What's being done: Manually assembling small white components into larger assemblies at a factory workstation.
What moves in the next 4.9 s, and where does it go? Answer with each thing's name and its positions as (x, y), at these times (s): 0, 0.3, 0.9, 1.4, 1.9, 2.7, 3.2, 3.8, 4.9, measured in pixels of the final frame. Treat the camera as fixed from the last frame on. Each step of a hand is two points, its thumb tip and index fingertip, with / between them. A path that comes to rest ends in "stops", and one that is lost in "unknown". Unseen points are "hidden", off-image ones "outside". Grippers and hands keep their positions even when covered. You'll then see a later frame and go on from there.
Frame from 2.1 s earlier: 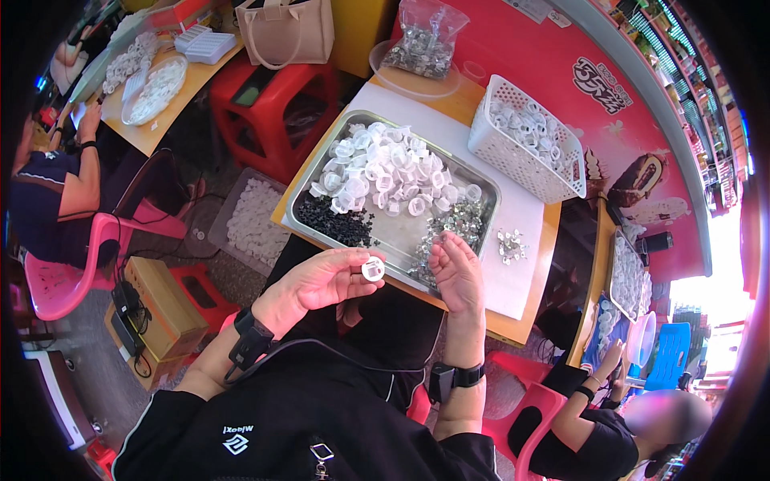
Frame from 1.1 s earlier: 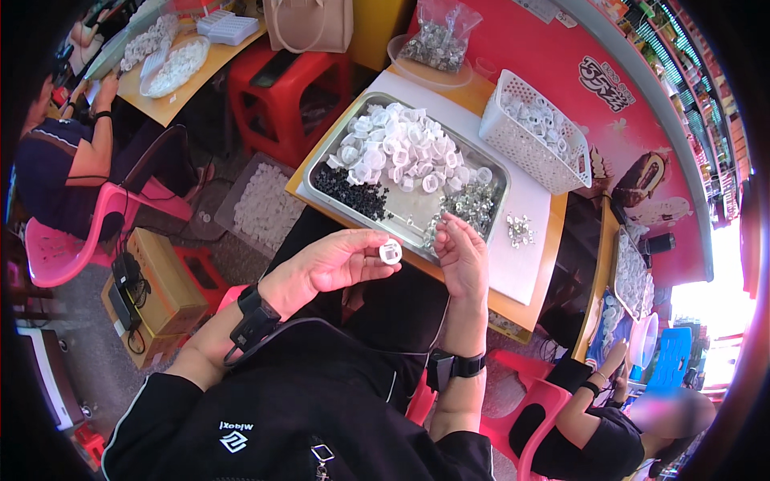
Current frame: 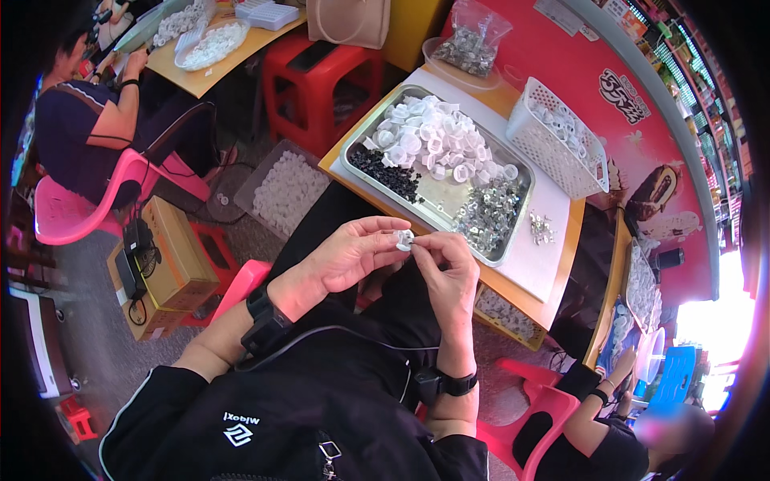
round white plastic housing: (404, 240) (403, 243) (402, 241) (398, 248) (399, 240) (399, 223) (393, 210) (401, 229) (398, 251)
small black plastic insert: hidden hidden hidden hidden hidden hidden hidden (434, 224) (404, 241)
left hand: (392, 233)/(405, 223) (391, 238)/(405, 226) (393, 235)/(407, 227) (392, 239)/(404, 235) (390, 235)/(408, 229) (389, 215)/(405, 212) (383, 202)/(402, 200) (390, 214)/(404, 217) (393, 229)/(406, 239)
right hand: (417, 247)/(421, 238) (413, 248)/(416, 241) (408, 255)/(413, 244) (398, 263)/(399, 246) (401, 252)/(401, 239) (402, 232)/(403, 219) (427, 204)/(430, 200) (440, 227)/(437, 220) (408, 246)/(410, 238)

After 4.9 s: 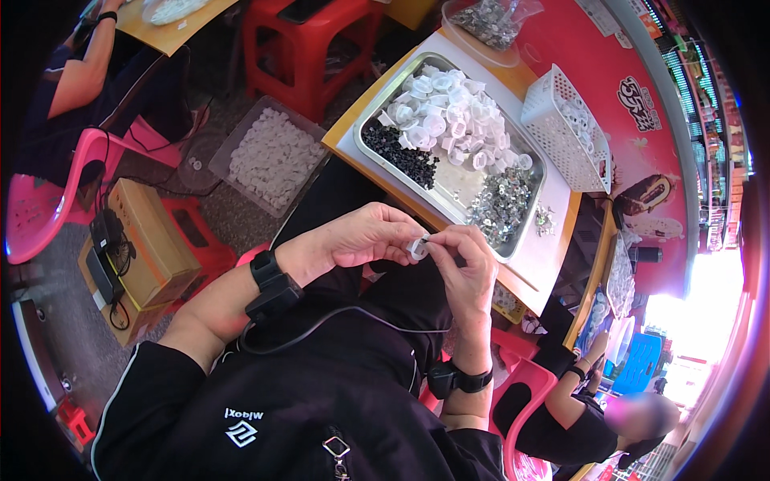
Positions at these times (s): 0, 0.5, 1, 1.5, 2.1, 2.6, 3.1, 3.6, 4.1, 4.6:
round white plastic housing: (419, 249) (417, 247) (418, 241) (419, 243) (419, 244) (421, 241) (429, 234) (427, 239) (421, 245) (405, 240)
left hand: (415, 226)/(426, 235) (413, 227)/(423, 237) (415, 221)/(424, 230) (414, 223)/(425, 230) (416, 225)/(422, 228) (417, 224)/(425, 230) (417, 233)/(422, 226) (415, 237)/(417, 233) (423, 224)/(435, 229) (410, 204)/(410, 241)
right hand: (430, 245)/(434, 237) (428, 241)/(431, 233) (429, 240)/(435, 233) (430, 239)/(435, 234) (429, 242)/(433, 236) (428, 239)/(434, 234) (429, 237)/(434, 235) (424, 243)/(434, 246) (428, 247)/(433, 246) (414, 242)/(417, 234)

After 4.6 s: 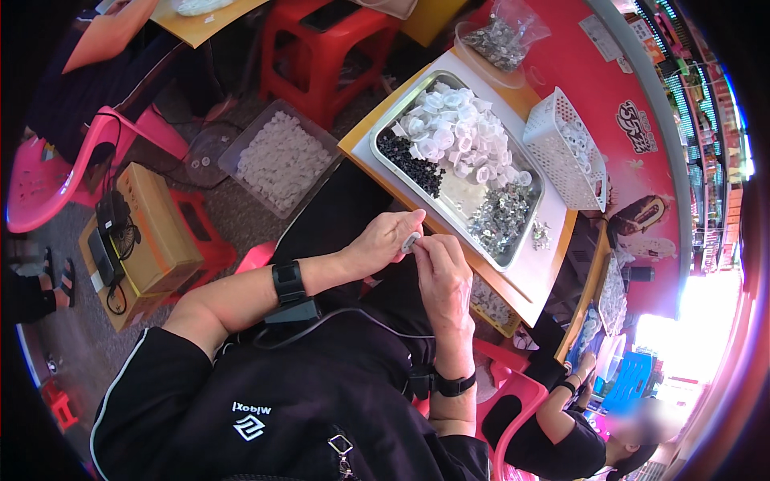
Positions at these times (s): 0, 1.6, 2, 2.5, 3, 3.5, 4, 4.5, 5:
round white plastic housing: (410, 243) (433, 232) (584, 148) hidden hidden hidden hidden hidden hidden
round white plastic housing: hidden hidden hidden (464, 167) (458, 167) (428, 215) (426, 226) (422, 218) (426, 210)
left hand: (418, 209)/(415, 245) (419, 238)/(423, 229) (416, 223)/(418, 209) (405, 189)/(411, 200) unknown
right hand: (419, 246)/(422, 237) (435, 244)/(442, 242) (586, 148)/(583, 146) (462, 184)/(465, 177) (459, 176)/(468, 172) (439, 216)/(431, 215) (433, 229)/(433, 224) (461, 207)/(466, 207) (494, 203)/(495, 200)

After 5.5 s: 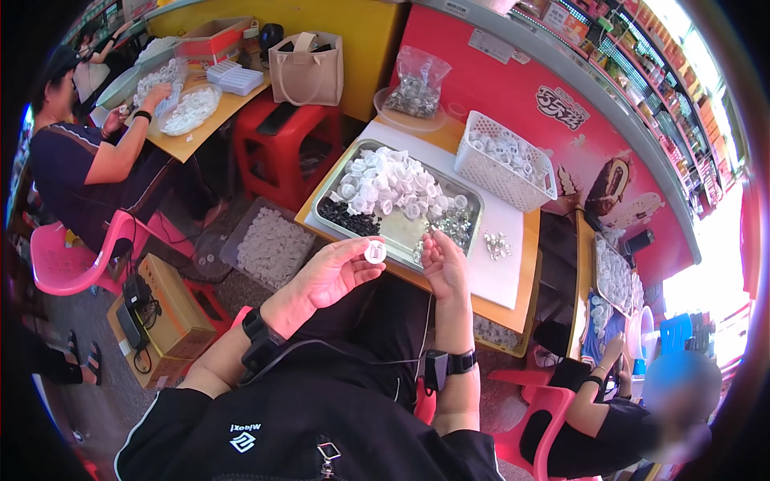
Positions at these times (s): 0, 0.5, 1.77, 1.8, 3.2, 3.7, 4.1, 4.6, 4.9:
round white plastic housing: (375, 251) (395, 233) (395, 238) (395, 238) (365, 256) (372, 245) (380, 243) (378, 245) (376, 252)
small metal clip: (431, 230) (402, 233) hidden hidden hidden hidden hidden hidden hidden
left hand: (361, 239)/(379, 240) (384, 223)/(396, 224) (391, 237)/(396, 236) (391, 237)/(396, 237) (352, 245)/(366, 250) (361, 233)/(375, 240) (369, 229)/(382, 236) (370, 232)/(381, 239) (372, 239)/(378, 246)
right hand: (436, 231)/(431, 229) (406, 239)/(409, 230) (394, 248)/(395, 237) (394, 248)/(395, 236) (391, 225)/(383, 218) (409, 233)/(407, 227) (407, 239)/(406, 234) (389, 249)/(388, 235) (390, 252)/(386, 238)

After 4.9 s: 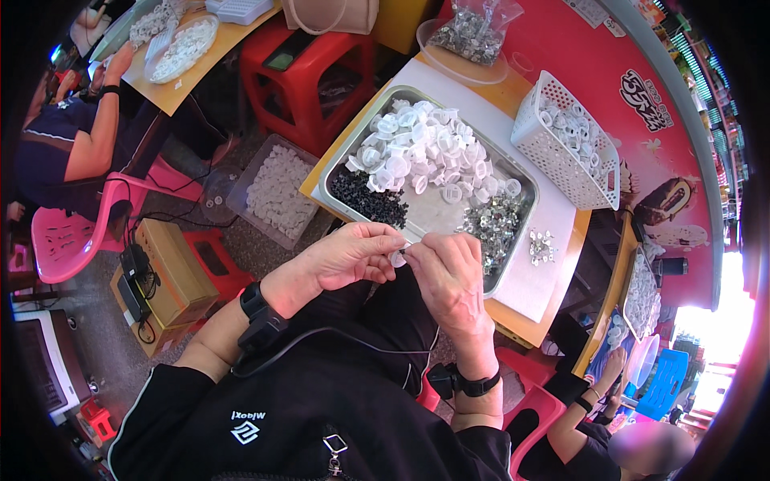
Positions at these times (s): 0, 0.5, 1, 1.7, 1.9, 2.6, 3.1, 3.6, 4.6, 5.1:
round white plastic housing: (398, 257) (398, 260) (403, 262) (414, 245) (416, 247) (415, 252) (396, 254) (391, 261) (422, 246) (414, 242)
left hand: (395, 236)/(402, 243) (397, 237)/(397, 250) (399, 240)/(401, 249) (404, 234)/(413, 232) (407, 244)/(415, 235) (410, 227)/(423, 240) (400, 222)/(405, 249) (397, 229)/(400, 254) (405, 253)/(407, 245) (401, 250)/(402, 240)
right hand: (416, 262)/(414, 247) (412, 261)/(409, 247) (415, 258)/(417, 250) (420, 247)/(423, 237) (422, 246)/(428, 238) (424, 249)/(427, 248) (407, 259)/(408, 248) (402, 265)/(401, 256) (423, 256)/(435, 254) (423, 250)/(433, 245)

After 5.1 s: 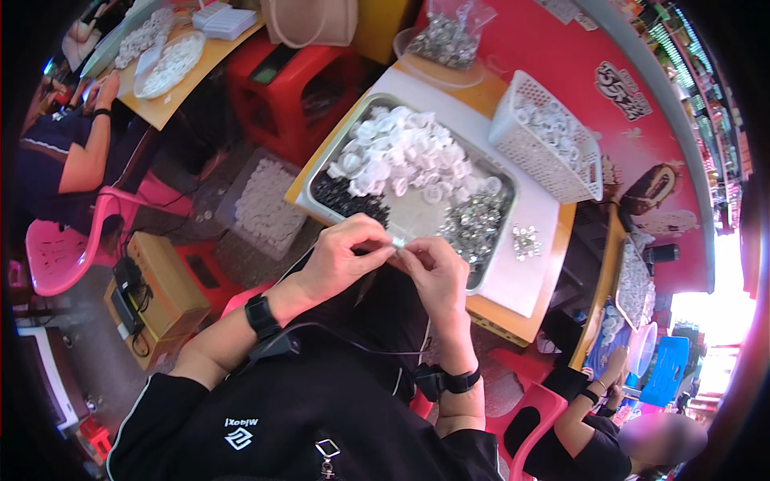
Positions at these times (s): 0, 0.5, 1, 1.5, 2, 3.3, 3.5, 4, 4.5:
round white plastic housing: hidden (431, 196) (431, 196) (405, 232) (379, 237) (390, 231) stops
small metal clip: hidden hidden hidden hidden hidden (425, 221) (421, 221) (397, 233) (392, 233)
left hand: (386, 250)/(386, 240) (362, 223)/(367, 222) (366, 214)/(372, 214) (390, 239)/(403, 217) (371, 231)/(381, 224) (376, 220)/(392, 215) unknown
right hand: (408, 250)/(416, 243) (547, 149)/(547, 145) (440, 199)/(443, 195) (411, 237)/(416, 227) (458, 209)/(461, 205) (432, 224)/(426, 214) (428, 229)/(424, 219) (402, 240)/(404, 230) (395, 253)/(397, 235)

